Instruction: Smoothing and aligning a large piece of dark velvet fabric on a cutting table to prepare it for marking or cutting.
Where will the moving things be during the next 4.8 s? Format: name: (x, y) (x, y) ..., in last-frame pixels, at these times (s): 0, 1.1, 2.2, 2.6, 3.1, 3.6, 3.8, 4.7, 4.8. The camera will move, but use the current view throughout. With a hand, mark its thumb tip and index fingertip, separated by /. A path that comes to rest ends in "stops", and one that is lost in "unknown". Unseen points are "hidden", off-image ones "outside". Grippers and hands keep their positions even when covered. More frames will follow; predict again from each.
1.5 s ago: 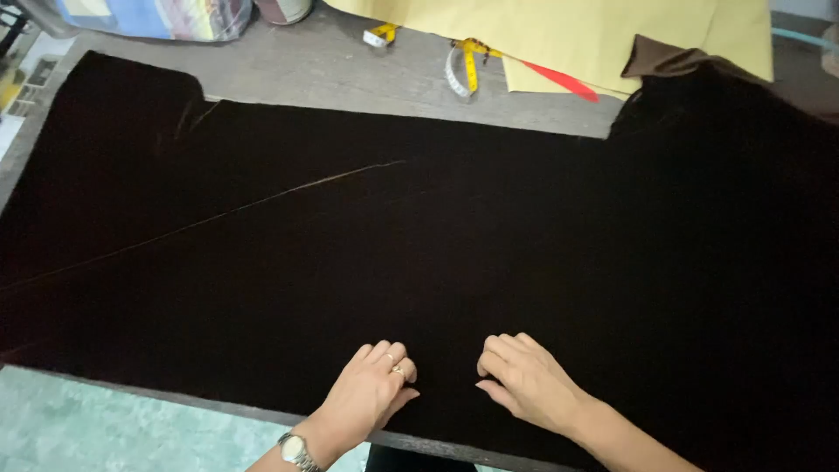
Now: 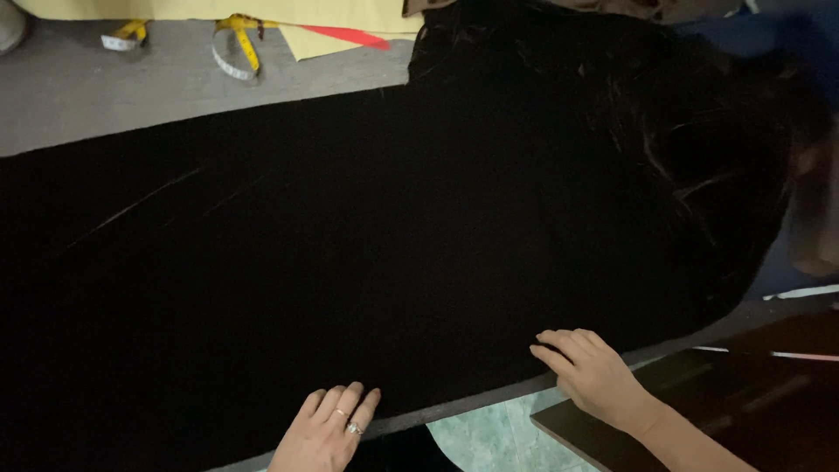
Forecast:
large dark velvet fabric: (295, 249) (285, 259) (290, 259) (286, 259) (284, 261) (279, 258) (274, 247) (284, 202) (285, 198)
left hand: (357, 418)/(376, 390) (368, 406)/(391, 375) (361, 417)/(383, 397) (378, 437)/(398, 404) (386, 409)/(397, 394) (379, 390)/(376, 355) (331, 280)/(329, 244) (347, 107)/(341, 90) (346, 103)/(341, 88)
right hand: (568, 364)/(535, 349) (622, 344)/(578, 309) (632, 338)/(588, 309) (639, 336)/(597, 307) (657, 343)/(619, 295) (621, 354)/(608, 294) (542, 246)/(536, 228) (451, 81)/(437, 74) (449, 75)/(433, 72)

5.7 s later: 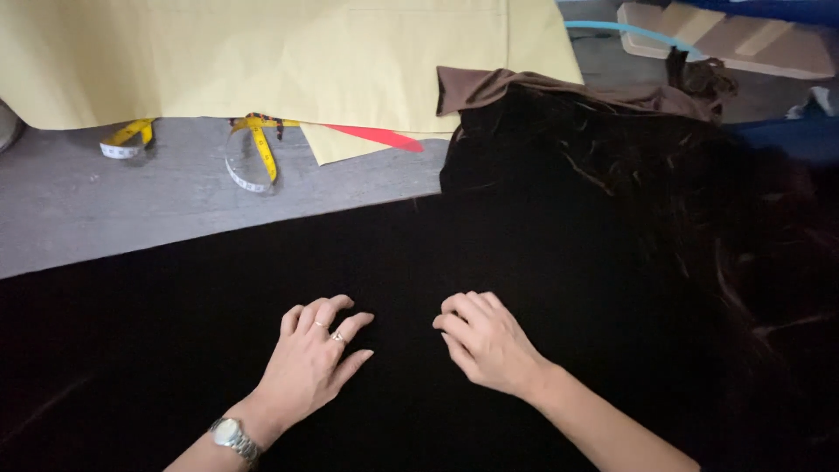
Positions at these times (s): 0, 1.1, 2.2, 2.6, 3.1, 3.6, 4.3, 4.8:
large dark velvet fabric: (302, 357) (304, 355) (307, 400) (314, 416) (369, 455) outside (361, 453) (364, 460)
left hand: (368, 354)/(368, 317) (216, 302)/(214, 247) (111, 359)/(92, 319) (177, 428)/(160, 377) outside outside outside outside
right hand: (447, 331)/(440, 327) (498, 221)/(485, 192) (586, 422)/(584, 367) (596, 428)/(590, 377) outside outside outside outside

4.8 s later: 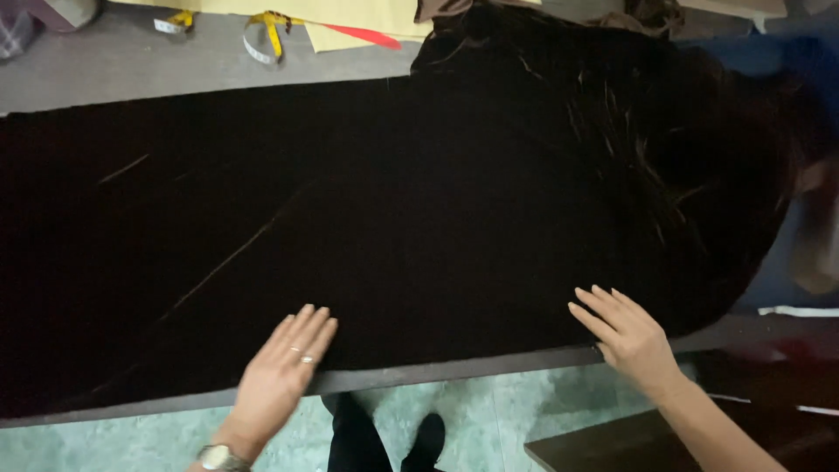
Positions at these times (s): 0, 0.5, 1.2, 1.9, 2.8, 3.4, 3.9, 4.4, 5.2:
left hand: (287, 357)/(334, 321) (281, 357)/(320, 330) (276, 363)/(310, 343) (275, 364)/(307, 341) (287, 378)/(323, 362) (298, 383)/(326, 363) (299, 394)/(321, 375) (313, 399)/(330, 374) (341, 393)/(360, 375)
right hand: (600, 330)/(573, 306) (617, 320)/(595, 309) (621, 338)/(604, 328) (612, 333)/(600, 318) (619, 345)/(605, 332) (627, 341)/(609, 331) (635, 354)/(613, 344) (616, 365)/(609, 349) (554, 372)/(555, 358)

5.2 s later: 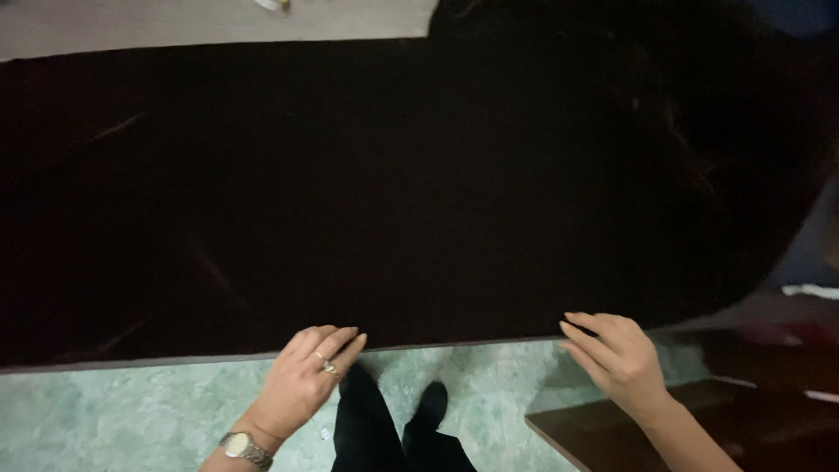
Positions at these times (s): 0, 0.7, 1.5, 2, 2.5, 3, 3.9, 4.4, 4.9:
large dark velvet fabric: (312, 181) (250, 182) (198, 181) (221, 181) (220, 180) (224, 180) (210, 183) (209, 194) (207, 191)
left hand: (345, 353)/(364, 336) (177, 346)/(171, 320) (100, 365)/(110, 340) (94, 355)/(136, 332) (124, 347)/(130, 322) (96, 340)/(135, 322) (58, 337)/(97, 315) (73, 347)/(90, 323) (69, 349)/(82, 322)
right hand: (564, 342)/(565, 327) (340, 314)/(332, 291) (258, 331)/(247, 316) (299, 356)/(285, 332) (285, 353)/(279, 326) (313, 343)/(283, 323) (316, 324)/(280, 315) (318, 337)/(290, 317) (313, 335)/(280, 319)

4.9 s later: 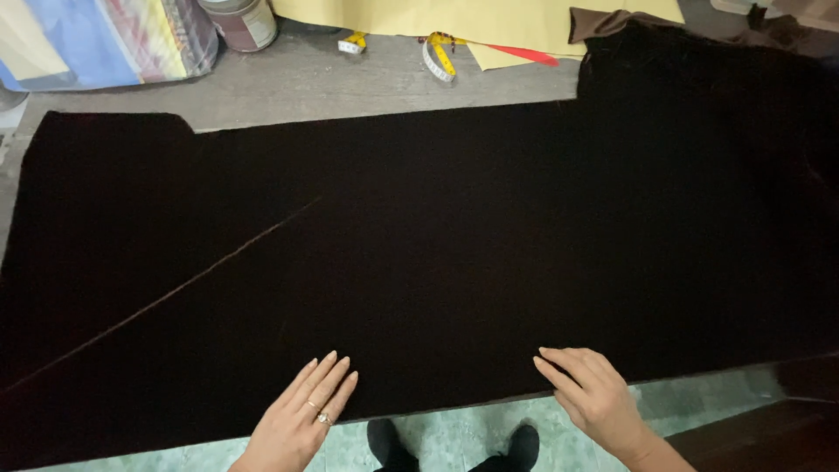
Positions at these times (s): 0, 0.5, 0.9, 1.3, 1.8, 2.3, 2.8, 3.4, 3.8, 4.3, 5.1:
large dark velvet fabric: (448, 243) (450, 241) (452, 239) (456, 237) (439, 243) (418, 246) (398, 234) (356, 220) (352, 222) (355, 224) (377, 241)
left hand: (327, 401)/(355, 373) (283, 409)/(311, 389) (328, 415)/(355, 401) (313, 414)/(352, 398) (300, 405)/(304, 370) (206, 387)/(194, 345) (42, 330)/(29, 308) (69, 146)/(36, 147) (84, 135)/(65, 131) (81, 131)/(49, 122) (221, 138)/(214, 120)
right hand: (559, 374)/(539, 360) (548, 375)/(530, 366) (553, 380)/(535, 374) (551, 393)/(541, 381) (457, 372)/(452, 327) (387, 356)/(382, 307) (369, 324)/(363, 276) (341, 285)/(363, 248) (338, 293)/(360, 258) (348, 291)/(373, 261) (377, 313)/(396, 281)

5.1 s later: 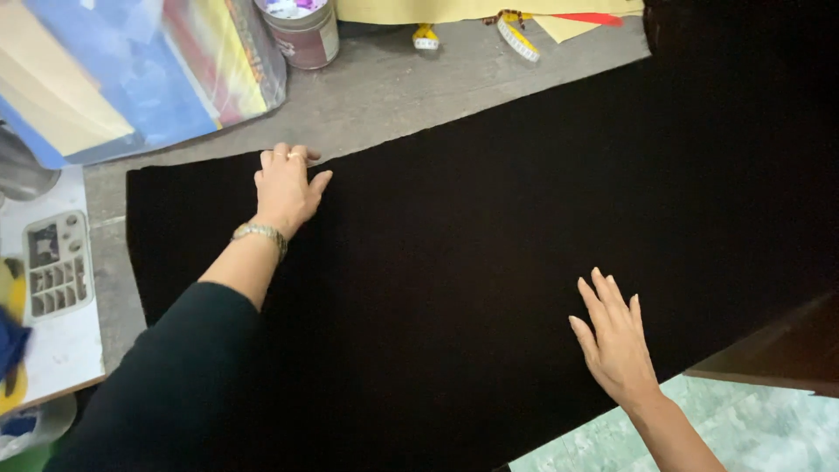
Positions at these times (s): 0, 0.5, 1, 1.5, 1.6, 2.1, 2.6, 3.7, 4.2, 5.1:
large dark velvet fabric: (557, 249) (561, 246) (561, 234) (570, 243) (571, 252) (574, 265) (582, 265) (596, 276) (566, 290) (552, 312)
left hand: (328, 177)/(314, 160) (330, 180)/(319, 173) (345, 190)/(318, 170) (390, 350)/(388, 316) (413, 385)/(413, 346) outside outside outside outside outside
right hand: (575, 320)/(580, 283) (575, 320)/(580, 285) (584, 316)/(589, 280) (614, 336)/(601, 312) (619, 353)/(603, 333) (623, 425)/(611, 413) (634, 399)/(606, 406) (595, 447)/(588, 430) outside outside

